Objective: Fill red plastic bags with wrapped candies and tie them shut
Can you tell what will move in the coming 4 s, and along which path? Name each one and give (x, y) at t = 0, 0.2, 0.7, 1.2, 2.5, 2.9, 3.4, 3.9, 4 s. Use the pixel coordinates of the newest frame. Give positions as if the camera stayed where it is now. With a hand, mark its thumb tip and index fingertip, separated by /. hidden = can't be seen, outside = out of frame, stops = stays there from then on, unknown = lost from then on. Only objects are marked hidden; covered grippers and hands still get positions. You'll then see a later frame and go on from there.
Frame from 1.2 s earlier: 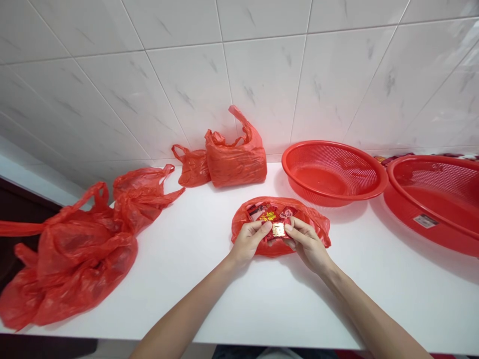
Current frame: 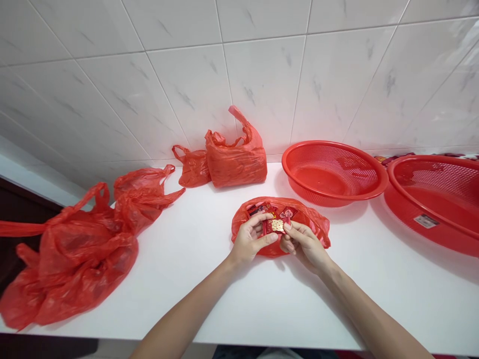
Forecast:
left hand: (278, 235)/(273, 217) (278, 236)/(272, 217) (281, 238)/(275, 218) (282, 241)/(279, 222) (283, 241)/(281, 230) (281, 238)/(279, 229) stops

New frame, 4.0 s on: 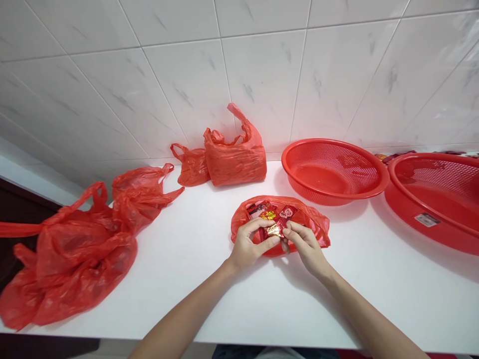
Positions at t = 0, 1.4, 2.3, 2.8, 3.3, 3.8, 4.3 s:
left hand: (279, 237)/(276, 226) (281, 231)/(283, 225) (277, 238)/(272, 211) (275, 235)/(273, 219) (276, 237)/(274, 225) (269, 223)/(271, 218) (266, 224)/(267, 213)
right hand: (282, 228)/(289, 246) (284, 222)/(285, 234) (283, 232)/(283, 219) (279, 235)/(276, 219) (279, 237)/(277, 224) (281, 235)/(279, 217) (289, 222)/(286, 217)

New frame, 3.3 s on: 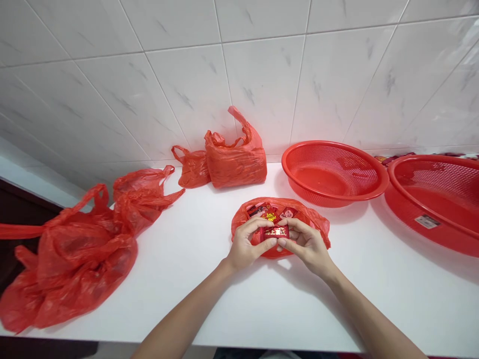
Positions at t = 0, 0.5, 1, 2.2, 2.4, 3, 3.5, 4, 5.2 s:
red plastic bag of candies: (279, 227) (279, 227) (279, 227) (285, 224) (288, 242) (293, 243) (288, 243) (267, 218) (264, 222)
left hand: (276, 239)/(274, 226) (269, 224)/(272, 220) (266, 226)/(268, 215) unknown
right hand: (279, 239)/(278, 226) (281, 236)/(279, 219) (289, 224)/(286, 218) (371, 163)/(368, 174) (389, 142)/(387, 158) (289, 178)/(286, 172) (283, 204)/(264, 179) (278, 175)/(271, 182) (259, 194)/(255, 193)

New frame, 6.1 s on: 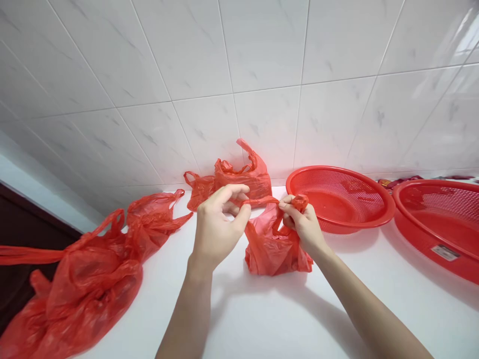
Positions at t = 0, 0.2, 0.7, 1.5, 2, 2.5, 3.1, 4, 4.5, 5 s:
red plastic bag of candies: (276, 249) (276, 249) (276, 251) (274, 258) (267, 247) (273, 271) (287, 250) (288, 251) (286, 250) (288, 253)
left hand: (247, 205)/(250, 193) (255, 205)/(263, 196) (261, 199)/(261, 221) (267, 197)/(264, 200) (249, 199)/(254, 201) (272, 209)/(282, 207) (272, 208)/(273, 204) (284, 213)/(274, 187) (281, 207)/(275, 190) (280, 204)/(281, 203)
right hand: (279, 203)/(285, 214) (278, 203)/(285, 214) (275, 204)/(278, 214) (267, 228)/(265, 220) (280, 198)/(278, 210) (265, 244)/(286, 244) (282, 204)/(288, 228) (286, 197)/(289, 219) (289, 200)/(286, 211) (300, 206)/(291, 205)

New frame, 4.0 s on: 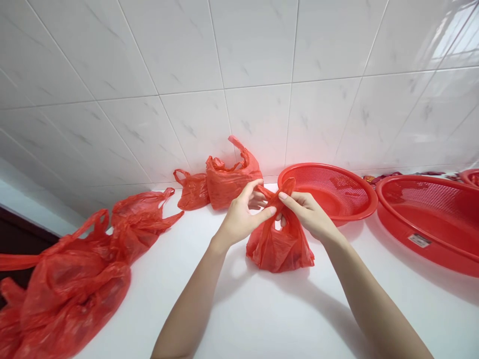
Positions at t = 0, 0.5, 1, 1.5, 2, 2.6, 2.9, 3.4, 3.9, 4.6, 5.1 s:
red plastic bag of candies: (278, 244) (277, 244) (279, 247) (279, 243) (272, 237) (271, 238) (270, 238) (270, 236) (274, 220) (277, 235) (277, 233)
left hand: (275, 208)/(266, 183) (272, 203)/(266, 186) (271, 200)/(273, 198) (258, 188)/(261, 191) (240, 182)/(247, 187) (253, 192)/(252, 184) (251, 190)/(251, 191) (248, 187)/(250, 190) (236, 180)/(237, 176) (259, 204)/(262, 199) (251, 196)/(251, 197)
right hand: (277, 192)/(280, 214) (280, 195)/(277, 206) (290, 201)/(282, 201) (300, 188)/(293, 196) (304, 178)/(289, 187) (290, 198)/(281, 196) (295, 193)/(284, 192) (299, 198)/(289, 198) (304, 185)/(295, 189) (294, 182)/(295, 191) (294, 182)/(295, 193)

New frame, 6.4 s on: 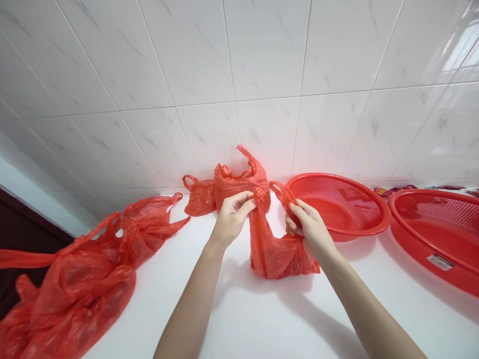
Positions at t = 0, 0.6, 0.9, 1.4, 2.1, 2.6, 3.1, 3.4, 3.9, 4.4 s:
red plastic bag of candies: (280, 253) (281, 264) (280, 267) (281, 267) (286, 264) (287, 264) (288, 265) (288, 267) (287, 267) (285, 261)
left hand: (262, 199)/(266, 205) (274, 211)/(277, 210) (272, 210)/(276, 209) (268, 208)/(265, 204) (274, 216)/(271, 213) (268, 211)/(268, 206) (275, 240)/(292, 245) (282, 237)/(295, 248) (278, 207)/(285, 203) (288, 212)/(287, 221)
right hand: (286, 203)/(296, 216) (274, 223)/(269, 222) (275, 229)/(288, 239) (274, 213)/(289, 235) (281, 207)/(282, 217) (282, 205)/(283, 217) (282, 208)/(288, 221) (281, 213)/(287, 228) (286, 217)/(286, 229) (289, 214)/(286, 221)

